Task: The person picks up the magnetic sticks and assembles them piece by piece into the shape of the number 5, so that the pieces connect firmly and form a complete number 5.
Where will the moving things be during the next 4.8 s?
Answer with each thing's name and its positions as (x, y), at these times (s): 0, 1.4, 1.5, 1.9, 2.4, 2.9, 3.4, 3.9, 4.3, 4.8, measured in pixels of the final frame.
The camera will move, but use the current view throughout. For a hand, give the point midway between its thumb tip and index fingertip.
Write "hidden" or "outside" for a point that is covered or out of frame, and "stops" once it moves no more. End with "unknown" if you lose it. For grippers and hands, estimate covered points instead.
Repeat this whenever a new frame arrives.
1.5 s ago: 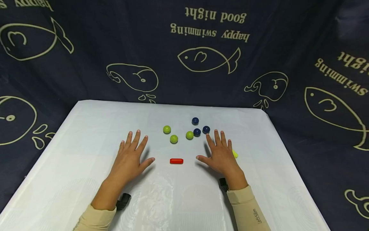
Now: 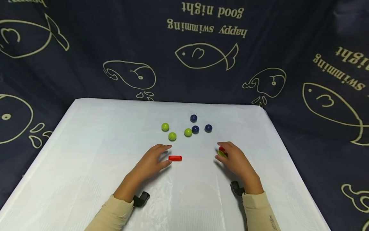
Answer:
dark blue magnetic ball: (208, 128) (208, 129) (208, 130) (207, 134) (200, 147) (192, 158) stops
left hand: (171, 155) (175, 160) (175, 160) (175, 159) (175, 159) (178, 160) (179, 162) (171, 146) (174, 137) (172, 140)
right hand: (217, 151) (209, 128) (209, 128) (206, 134) (200, 147) (191, 159) stops

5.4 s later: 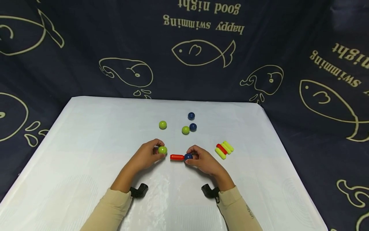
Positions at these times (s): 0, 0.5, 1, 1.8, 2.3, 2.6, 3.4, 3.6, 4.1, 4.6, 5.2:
red magnetic stick: (177, 157) (177, 158) (176, 157) (177, 155) (177, 152) (177, 151) (177, 149) (177, 149) (177, 149) (176, 148) (173, 148)
dark blue magnetic ball: (189, 157) (188, 157) (188, 157) (188, 155) (188, 152) (188, 151) (187, 149) stops
yellow magnetic stick: (220, 153) (220, 153) (220, 153) (219, 151) (217, 152) (215, 154) (205, 156) (203, 158) (192, 161) (174, 161) (167, 159)
left hand: (164, 152) (167, 160) (167, 158) (166, 155) (165, 152) (166, 151) (165, 149) stops
right hand: (187, 159) (187, 159) (187, 158) (219, 152) (217, 154) (215, 155) (205, 159) (203, 160) (193, 161) (175, 160) (168, 159)

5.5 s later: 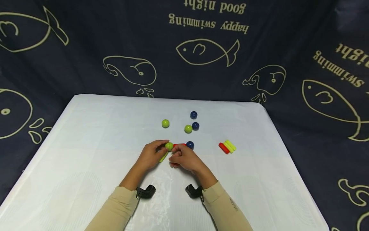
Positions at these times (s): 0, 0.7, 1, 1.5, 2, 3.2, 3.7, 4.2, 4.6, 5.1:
right hand: (170, 157) (172, 154) (185, 143) (189, 145) (189, 145) (189, 146) (189, 146) (191, 130) (188, 128) (187, 130)

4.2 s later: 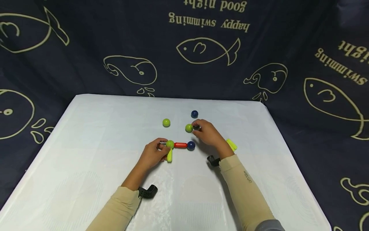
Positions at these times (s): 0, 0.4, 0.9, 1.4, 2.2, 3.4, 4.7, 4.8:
green magnetic ball: (189, 128) (189, 128) (189, 130) (187, 138) (175, 167) (171, 166) stops
left hand: (169, 146) (169, 146) (169, 146) (169, 146) (169, 145) (169, 146) (172, 167) (172, 167)
right hand: (192, 129) (189, 128) (188, 130) (186, 138) (175, 166) (178, 161) (222, 142) (223, 145)

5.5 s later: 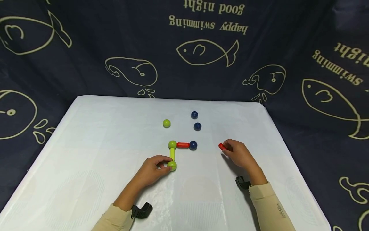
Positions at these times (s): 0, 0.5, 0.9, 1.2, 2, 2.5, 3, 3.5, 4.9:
red magnetic stick: (223, 147) (218, 150) (211, 153) (203, 157) (183, 165) stops
dark blue magnetic ball: (197, 126) (197, 126) (197, 126) (197, 126) (197, 126) (197, 126) (197, 126) (197, 126) (198, 135)
right hand: (224, 150) (219, 153) (213, 155) (206, 158) (186, 166) (188, 163) (199, 139) (199, 125) (198, 135)

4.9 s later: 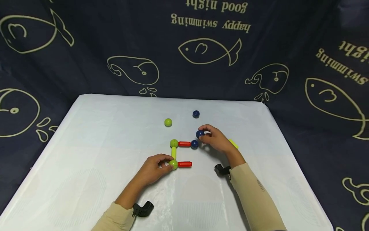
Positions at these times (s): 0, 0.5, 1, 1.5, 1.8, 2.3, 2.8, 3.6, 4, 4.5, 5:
red magnetic stick: (184, 144) (184, 144) (184, 144) (184, 144) (184, 144) (184, 144) (184, 144) (184, 144) (185, 143) (187, 136) (188, 131)
dark blue magnetic ball: (194, 144) (194, 144) (194, 144) (194, 144) (194, 144) (194, 144) (194, 144) (194, 144) (195, 143) (196, 135) (197, 132)
green magnetic ball: (174, 144) (174, 144) (174, 144) (174, 144) (174, 144) (174, 144) (174, 144) (174, 144) (175, 143) (177, 136) (178, 131)
yellow magnetic stick: (174, 153) (174, 153) (174, 153) (174, 153) (174, 153) (174, 153) (174, 153) (174, 153) (175, 151) (177, 144) (178, 139)
green magnetic ball: (174, 165) (173, 164) (174, 165) (173, 165) (173, 165) (173, 164) (174, 165) (173, 164) (175, 163) (177, 155) (177, 149)
red magnetic stick: (185, 164) (185, 164) (185, 164) (185, 164) (185, 164) (185, 164) (185, 164) (185, 164) (186, 163) (188, 154) (188, 149)
dark blue magnetic ball: (200, 135) (202, 152) (198, 162) (196, 164) (196, 164) (196, 164) (196, 164) (196, 164) (197, 163) (199, 153) (199, 149)
yellow magnetic stick: (230, 146) (230, 146) (230, 146) (230, 146) (230, 146) (228, 145) (228, 146) (218, 152) (211, 157) (204, 164) (201, 160)
left hand: (173, 165) (173, 165) (173, 165) (174, 165) (173, 165) (173, 165) (174, 165) (174, 165) (176, 164) (178, 155) (178, 149)
right hand: (199, 134) (200, 154) (198, 162) (197, 164) (204, 157) (230, 145) (229, 148) (219, 152) (211, 157) (205, 163) (202, 158)

